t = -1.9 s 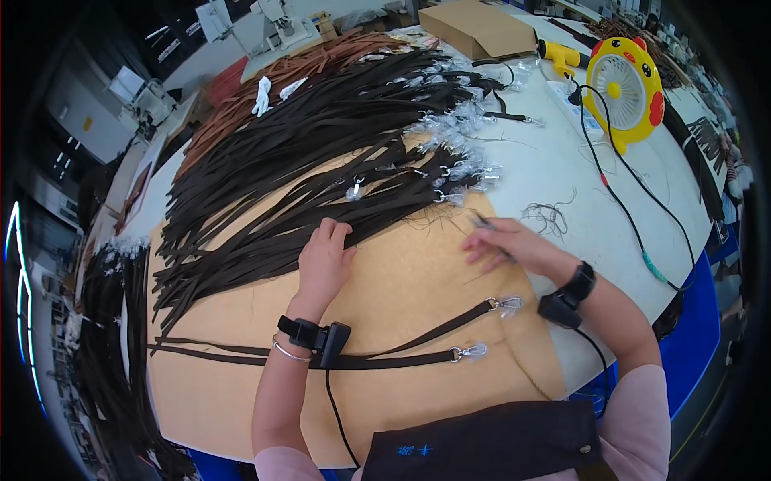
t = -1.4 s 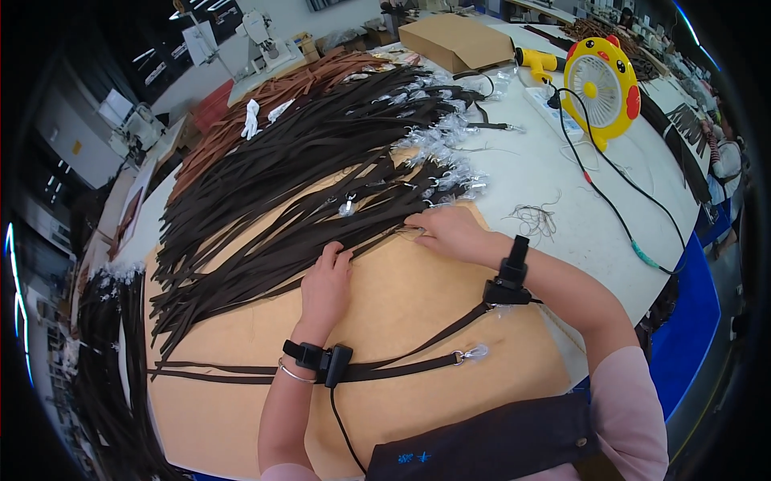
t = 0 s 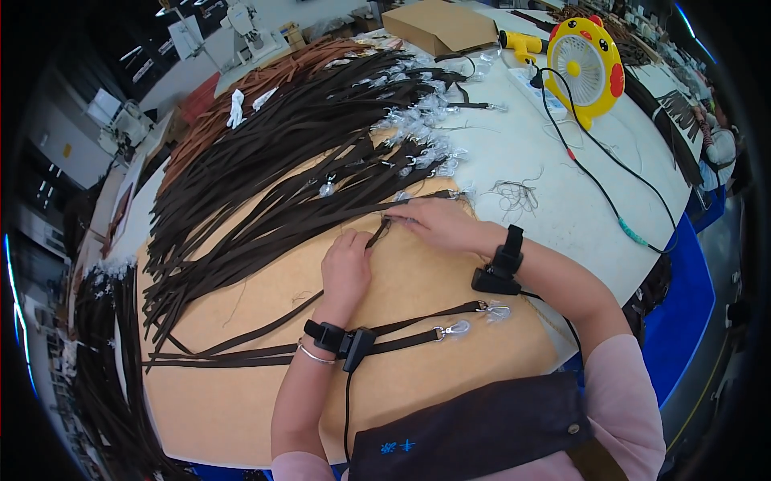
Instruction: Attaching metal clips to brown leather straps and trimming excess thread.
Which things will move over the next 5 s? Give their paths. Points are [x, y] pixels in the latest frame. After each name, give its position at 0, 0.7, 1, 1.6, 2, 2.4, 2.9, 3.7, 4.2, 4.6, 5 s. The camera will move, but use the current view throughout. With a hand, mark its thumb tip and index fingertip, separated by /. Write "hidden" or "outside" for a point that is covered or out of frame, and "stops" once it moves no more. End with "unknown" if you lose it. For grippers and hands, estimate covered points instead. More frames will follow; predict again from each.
metal thread snips: [401, 218] [435, 260] [426, 266] [429, 254] [442, 244] [430, 277] [430, 279] [429, 280] [444, 257] [430, 258] [466, 200]
dark brown strap with metal clip: [289, 317] [309, 325] [309, 326] [310, 323] [310, 322] [311, 320] [313, 320] [314, 319] [315, 319] [309, 322] [310, 325]
left hand: [372, 256]/[369, 242] [412, 290]/[408, 273] [415, 283]/[410, 274] [421, 278]/[416, 269] [410, 270]/[411, 271] stops
right hand: [404, 224]/[392, 214] [434, 280]/[431, 262] [425, 292]/[421, 273] [414, 272]/[419, 270] [451, 255]/[447, 241] [442, 284]/[442, 276] [439, 285]/[434, 275] [437, 287]/[432, 278] [438, 273]/[433, 254] [425, 276]/[429, 258] [462, 215]/[465, 206]

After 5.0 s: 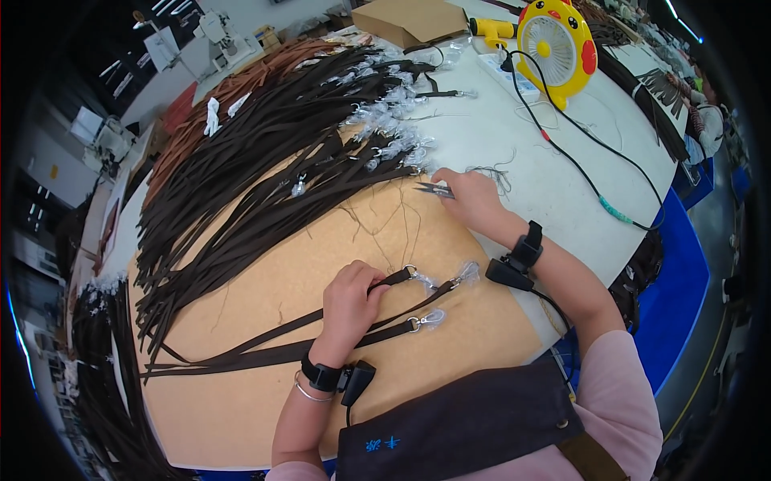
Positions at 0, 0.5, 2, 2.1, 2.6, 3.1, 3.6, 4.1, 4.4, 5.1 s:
metal thread snips: [436, 189] [417, 200] [419, 202] [423, 219] [410, 286] [410, 284] [421, 253] [410, 232] [352, 260] [335, 299]
left hand: [386, 287]/[378, 280] [380, 290]/[377, 287] [401, 284]/[398, 281] [399, 281]/[395, 281] [399, 280]/[395, 282] [396, 276]/[394, 281] [382, 259]/[380, 245] [266, 316]/[257, 298] [266, 334]/[263, 331] [272, 339]/[268, 336]
right hand: [433, 204]/[436, 195] [418, 214]/[417, 205] [412, 222]/[417, 215] [422, 233]/[423, 222] [422, 292]/[418, 282] [419, 287]/[416, 280] [422, 264]/[420, 256] [403, 229]/[398, 243] [348, 268]/[348, 257] [335, 309]/[336, 301]

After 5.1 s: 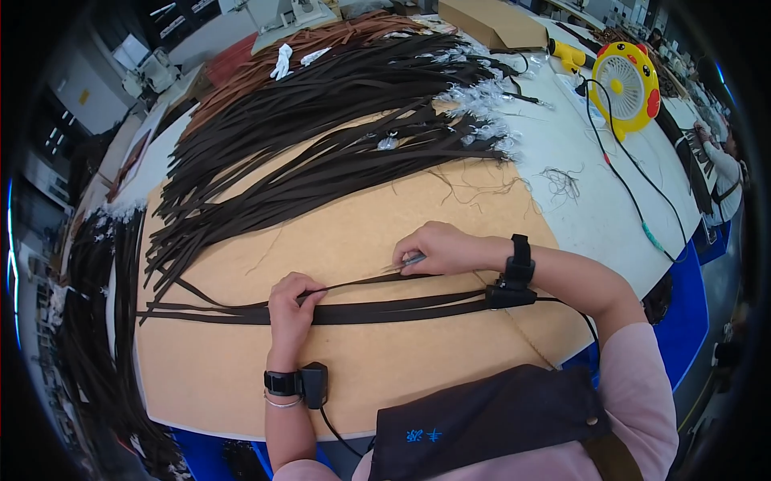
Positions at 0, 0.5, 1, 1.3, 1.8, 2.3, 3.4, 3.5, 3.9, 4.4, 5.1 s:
metal thread snips: [407, 261] [505, 182] [517, 161] [482, 160] [510, 187] [508, 208] [492, 221] [488, 214] [502, 196] [489, 225] [487, 225]
dark brown strap with metal clip: hidden hidden hidden [338, 188] [360, 208] [339, 265] [353, 263] stops
left hand: [321, 293]/[319, 289] [296, 304]/[309, 289] [334, 263]/[330, 252] [318, 185]/[318, 174] [117, 246]/[126, 264] [287, 257]/[283, 240] [482, 239]/[478, 221] [482, 237]/[478, 221] [476, 226]/[473, 224] [475, 221]/[473, 224] [469, 218]/[468, 220]
right hand: [405, 271]/[406, 264] [506, 188]/[503, 176] [514, 159]/[511, 164] [489, 164]/[488, 157] [508, 195]/[504, 186] [501, 220]/[497, 199] [489, 232]/[490, 223] [488, 226]/[489, 217] [496, 205]/[498, 198] [496, 237]/[502, 231] [494, 237]/[498, 231]

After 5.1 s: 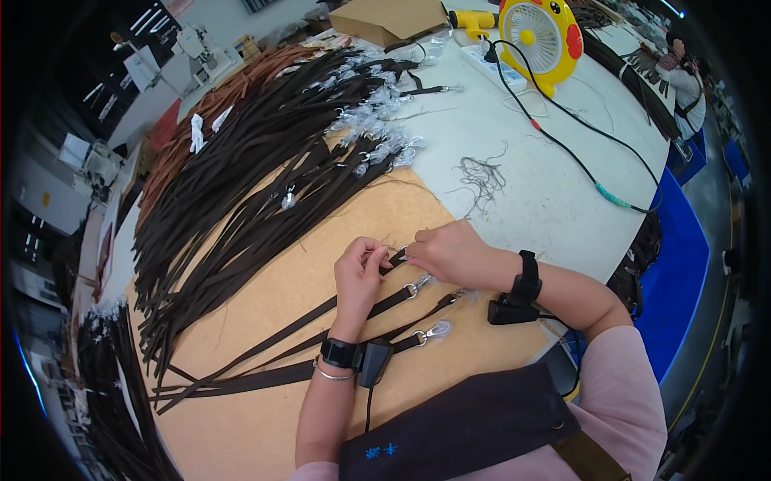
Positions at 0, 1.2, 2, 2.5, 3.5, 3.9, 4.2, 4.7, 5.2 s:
metal thread snips: [404, 254] [400, 259] [393, 248] [429, 212] [398, 261] [421, 210] [418, 231] [433, 210] [396, 254]
dark brown strap with metal clip: [292, 327] [291, 328] [289, 330] [290, 331] [286, 344] [286, 341] [283, 339] [283, 306] [283, 311]
left hand: [385, 250]/[386, 251] [383, 247]/[383, 250] [388, 274]/[374, 264] [394, 271]/[386, 261] [381, 262]/[390, 271] [379, 262]/[386, 265] [384, 274]/[386, 271] [383, 299]/[387, 285] [394, 295]/[390, 287]
right hand: [414, 264]/[417, 255] [411, 267]/[409, 255] [401, 253]/[401, 246] [420, 222]/[420, 204] [404, 269]/[408, 258] [408, 232]/[412, 213] [415, 263]/[412, 253] [428, 225]/[422, 213] [410, 273]/[407, 263]

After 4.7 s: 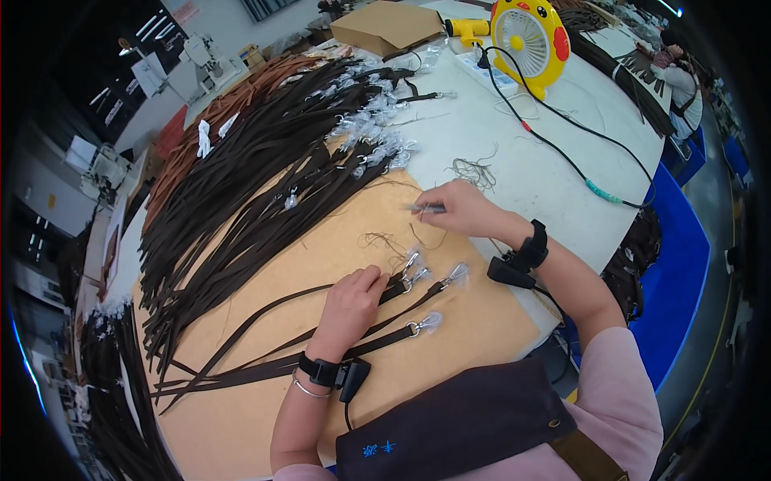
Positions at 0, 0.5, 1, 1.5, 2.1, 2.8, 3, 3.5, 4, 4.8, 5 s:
metal thread snips: [428, 208] [393, 250] [407, 210] [401, 266] [400, 268] [415, 194] [372, 230] [418, 157] [353, 198] [401, 202] [379, 218]
dark brown strap with metal clip: [286, 298] [285, 303] [285, 310] [290, 306] [290, 306] [283, 310] [285, 320] [301, 347] stops
dark brown strap with metal clip: hidden hidden hidden hidden hidden hidden hidden hidden [264, 265] [285, 298] [299, 315]
left hand: [380, 292]/[383, 279] [391, 289]/[387, 281] [389, 265]/[386, 264] [391, 264]/[386, 266] [387, 262]/[384, 265] [347, 267]/[346, 232] [363, 299]/[363, 290] [276, 272]/[271, 258] [259, 279]/[251, 263] [127, 353]/[130, 373] [180, 366]/[170, 358]
right hand: [422, 222]/[418, 212] [406, 268]/[404, 260] [400, 223]/[399, 208] [414, 273]/[409, 262] [411, 275]/[407, 266] [405, 209]/[406, 209] [373, 238]/[373, 252] [418, 165]/[418, 168] [355, 203]/[350, 197] [389, 217]/[394, 212] [369, 233]/[367, 229]

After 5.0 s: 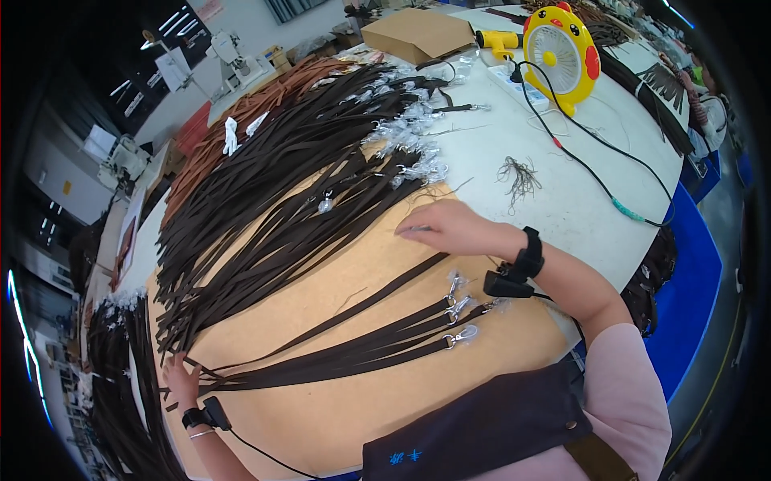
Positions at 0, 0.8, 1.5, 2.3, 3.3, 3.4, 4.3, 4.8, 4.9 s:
metal thread snips: [416, 228] [450, 236] [446, 247] [451, 243] [442, 249] [444, 243] stops
dark brown strap with metal clip: [330, 323] [336, 310] [338, 308] [342, 306] [343, 306] [343, 307] stops
left hand: [194, 367]/[184, 359] [439, 261]/[429, 256] [430, 254]/[425, 254] [432, 260]/[429, 259] [432, 260]/[431, 258] [438, 263]/[435, 261] [430, 254]/[425, 255] stops
right hand: [405, 243]/[403, 239] [448, 245]/[443, 239] [456, 257]/[457, 249] [458, 253]/[463, 247] [452, 260]/[458, 255] [451, 249]/[452, 243] [452, 256]/[453, 245] [449, 256]/[447, 247] [451, 250]/[451, 242]

